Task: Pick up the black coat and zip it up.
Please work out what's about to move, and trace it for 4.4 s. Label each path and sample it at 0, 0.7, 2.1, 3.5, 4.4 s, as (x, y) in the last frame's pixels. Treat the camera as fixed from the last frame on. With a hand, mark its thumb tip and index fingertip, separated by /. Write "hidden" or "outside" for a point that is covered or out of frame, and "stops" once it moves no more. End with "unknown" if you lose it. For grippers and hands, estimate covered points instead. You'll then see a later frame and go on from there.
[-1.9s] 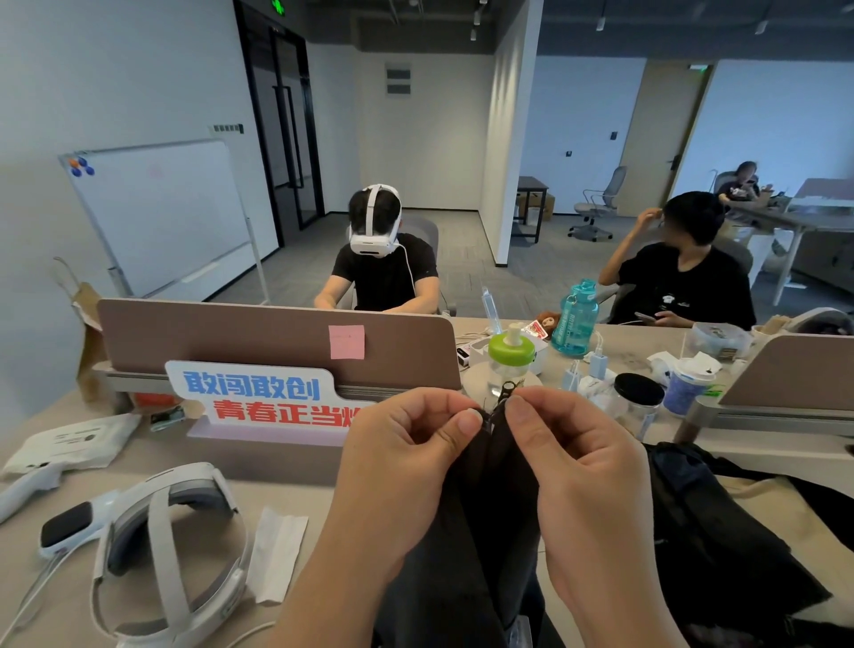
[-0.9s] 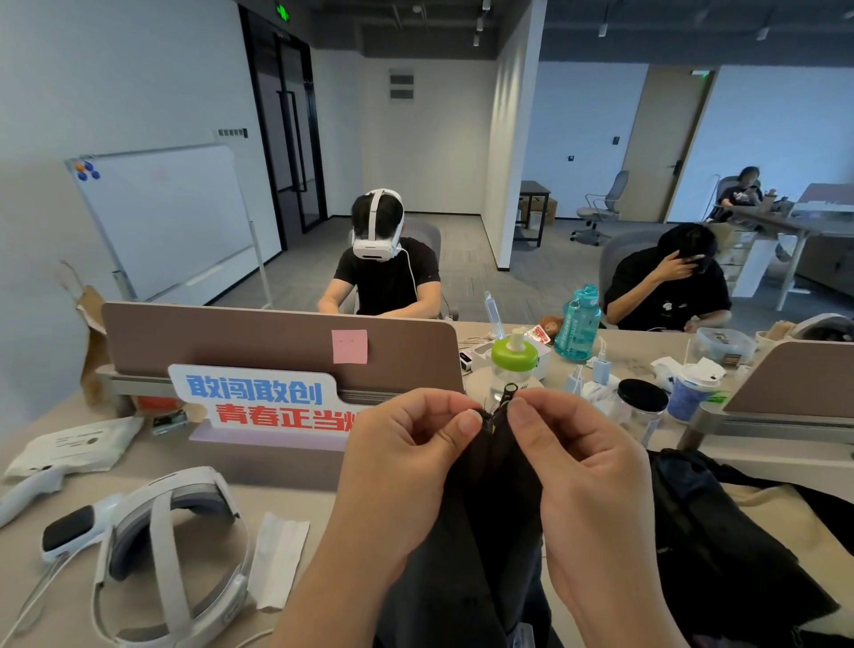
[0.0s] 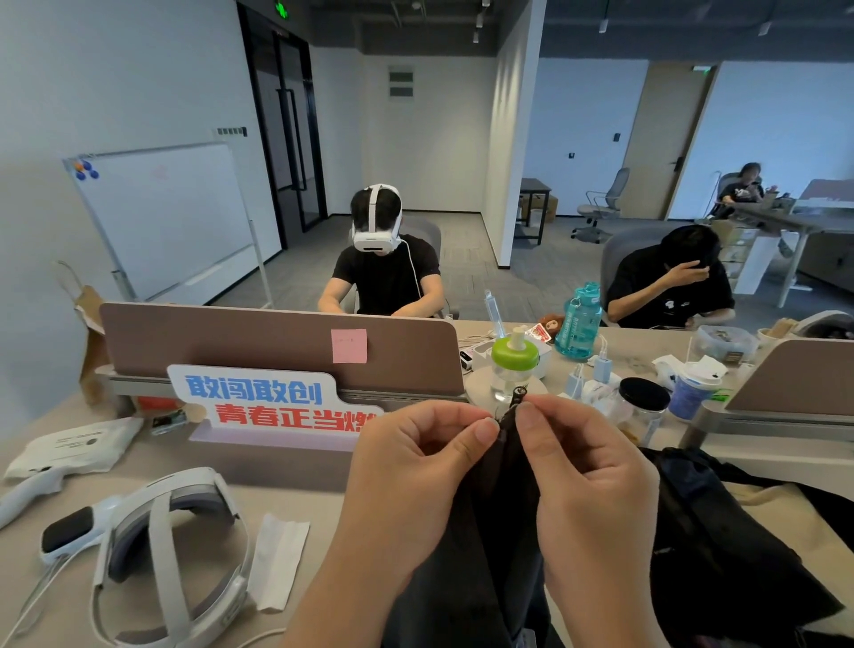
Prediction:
black zip-up coat: (478, 561) (480, 556) (482, 574) (478, 582) (481, 573)
left hand: (501, 430)/(505, 416) (495, 414)/(500, 410) (489, 425)/(502, 436) (448, 398)/(482, 413) (485, 427)/(504, 425)
right hand: (529, 411)/(522, 399) (524, 399)/(525, 394) (513, 417)/(516, 409) (538, 423)/(520, 405) (523, 416)/(523, 405)

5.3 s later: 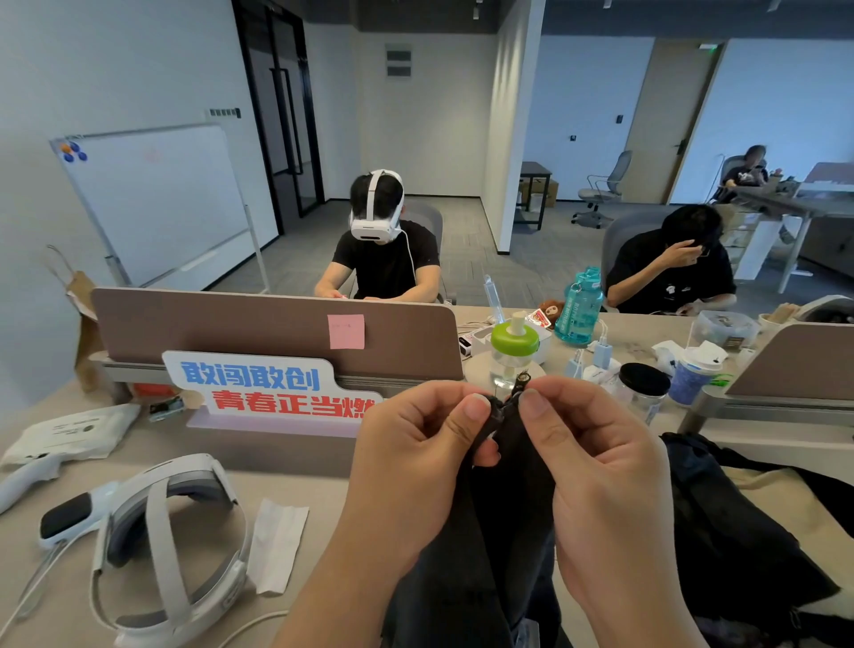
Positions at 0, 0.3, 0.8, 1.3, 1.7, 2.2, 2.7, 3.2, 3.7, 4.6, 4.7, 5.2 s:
black zip-up coat: (483, 554) (479, 552) (480, 550) (487, 555) (487, 546) (496, 540) (491, 550) (482, 544) (497, 524) (511, 526) (513, 526) (500, 538)
left hand: (490, 403)/(503, 402) (486, 402)/(501, 401) (488, 402)/(506, 408) (495, 402)/(510, 403) (490, 395)/(500, 399) (503, 383)/(518, 397) (499, 385)/(511, 399) (477, 378)/(496, 388) (449, 374)/(503, 381) (479, 388)/(525, 379) (470, 387)/(519, 384) (484, 407)/(511, 390)
right hand: (521, 392)/(520, 382) (522, 391)/(521, 382) (526, 388)/(524, 381) (521, 393)/(521, 388) (516, 390)/(517, 382) (540, 383)/(532, 381) (518, 392)/(516, 393) (498, 404)/(496, 406) (537, 384)/(539, 386) (552, 388)/(560, 378) (556, 385)/(573, 368) (541, 392)/(545, 395)

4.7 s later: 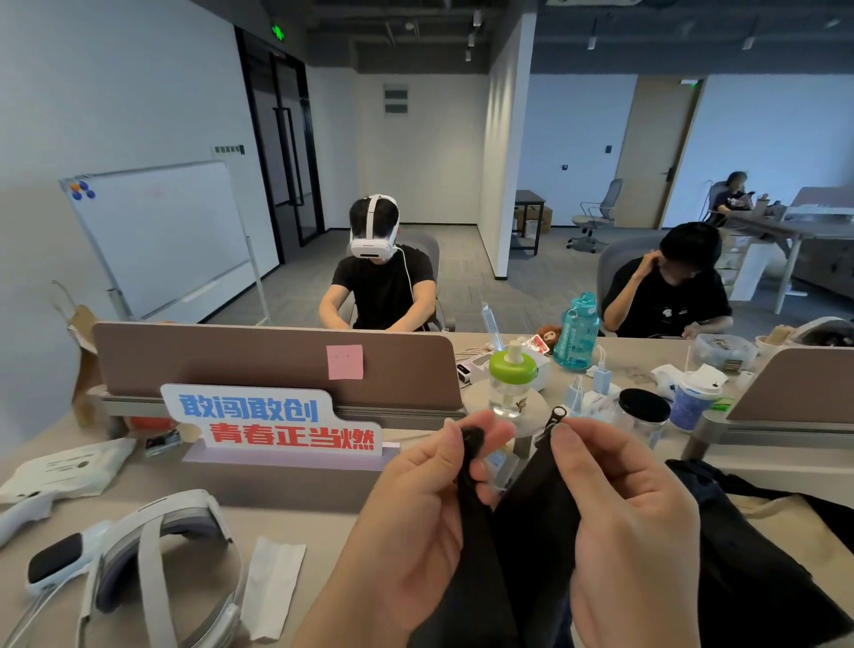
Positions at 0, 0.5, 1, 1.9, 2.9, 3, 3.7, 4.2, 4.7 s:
black zip-up coat: (510, 568) (497, 581) (492, 590) (501, 595) (502, 586) (502, 587) (500, 579) (501, 584) (500, 592)
left hand: (465, 424)/(512, 420) (479, 444)/(505, 426) (491, 454)/(510, 427) (504, 457)/(516, 432) (509, 453)/(518, 429) (510, 454)/(515, 428) (518, 457)/(522, 428) (515, 459)/(520, 432) (518, 457)/(519, 444)
right hand: (549, 421)/(564, 406) (535, 428)/(538, 432) (523, 432)/(522, 434) (519, 440)/(526, 446) (517, 438)/(523, 428) (515, 438)/(515, 438) (540, 446)/(546, 420) (532, 449)/(536, 419) (530, 445)/(530, 443)

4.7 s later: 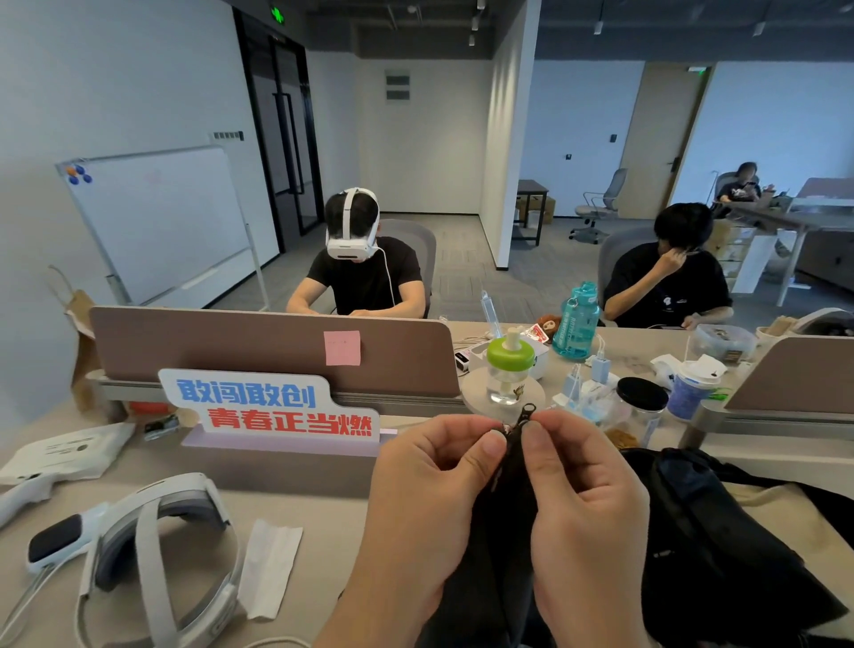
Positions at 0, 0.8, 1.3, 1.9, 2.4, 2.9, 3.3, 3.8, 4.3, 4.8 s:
black zip-up coat: (488, 568) (467, 644) (450, 630) (430, 585) (407, 548) (401, 560) (413, 618) outside outside outside
left hand: (509, 435)/(510, 422) (485, 447)/(512, 476) (466, 472)/(480, 490) (398, 436)/(411, 460) (408, 440)/(428, 409) (408, 454)/(430, 445) (417, 503)/(432, 470) (431, 548)/(441, 506) (436, 552)/(449, 514) (443, 539)/(457, 502)
right hand: (522, 424)/(522, 421) (521, 441)/(513, 439) (494, 473)/(476, 452) (458, 464)/(457, 492) (433, 452)/(436, 475) (424, 476)/(434, 502) (446, 522)/(434, 538) (443, 555)/(436, 569) (456, 553)/(439, 569) (466, 546)/(449, 560)

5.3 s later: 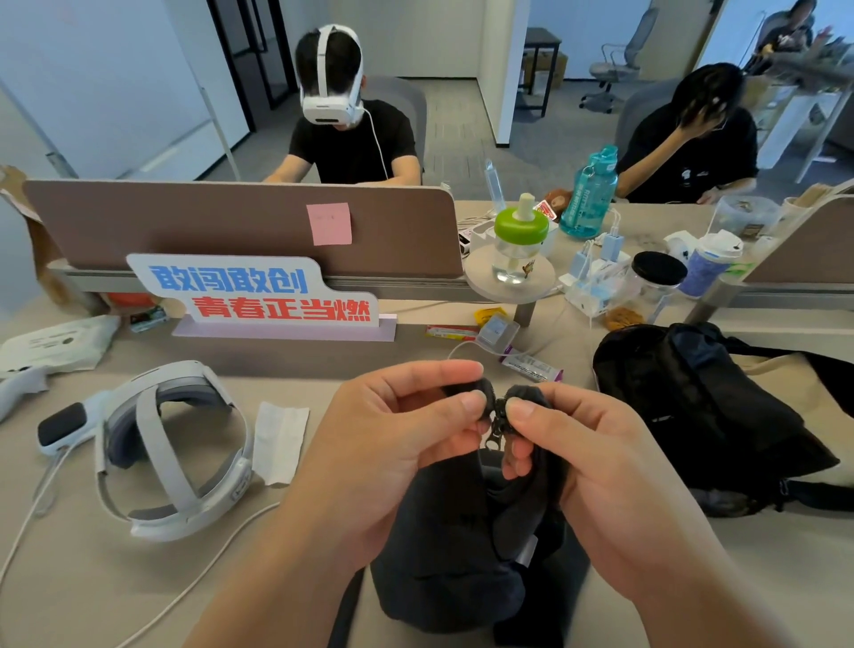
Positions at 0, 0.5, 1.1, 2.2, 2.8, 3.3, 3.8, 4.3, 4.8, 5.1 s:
black zip-up coat: (474, 541) (466, 538) (486, 522) (479, 547) (480, 539) (487, 532) (488, 517) (492, 466) (497, 278) (455, 280)
left hand: (487, 414)/(498, 372) (473, 416)/(486, 377) (509, 407)/(476, 378) (489, 428)/(459, 414) (470, 379)/(462, 382) (497, 389)/(492, 392) (474, 368)/(479, 360) (506, 278)/(501, 276) (324, 34)/(314, 16) outside
right hand: (509, 413)/(488, 425) (486, 403)/(475, 413) (539, 363)/(544, 391) (494, 404)/(512, 438) (476, 400)/(513, 452) (513, 387)/(529, 431) (493, 383)/(486, 372) (505, 298)/(511, 315) (602, 108)/(600, 148) (575, 58)/(575, 99)

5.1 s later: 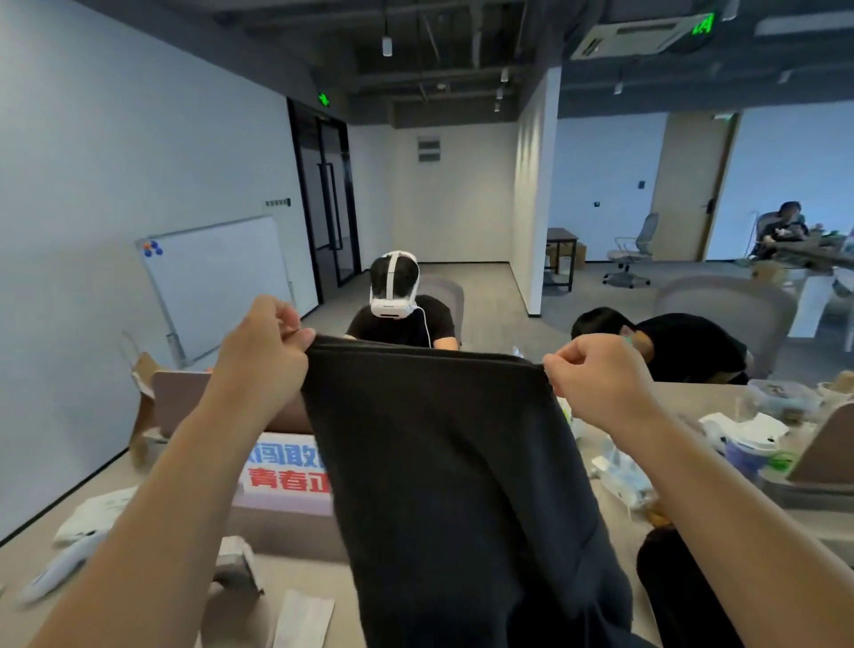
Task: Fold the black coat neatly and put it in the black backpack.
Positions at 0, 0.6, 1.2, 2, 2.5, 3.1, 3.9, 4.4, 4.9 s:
black zip-up coat: (467, 508) (443, 483) (512, 518) (510, 372) (490, 409) (415, 432) (534, 431) (447, 405) (458, 400)
left hand: (306, 329)/(296, 326) (339, 355)/(339, 369) (468, 375)/(471, 343) (458, 194)/(441, 185) (419, 180)/(432, 159) (235, 170)/(232, 171) (465, 256)/(462, 205) (429, 185)/(431, 195) (304, 252)/(317, 258)
right hand: (545, 353)/(547, 379) (580, 364)/(588, 388) (533, 341)/(542, 356) (509, 179)/(505, 182) (488, 362)/(487, 309) (586, 274)/(569, 314) (457, 168)/(411, 144) (508, 447)/(499, 416) (634, 220)/(614, 229)

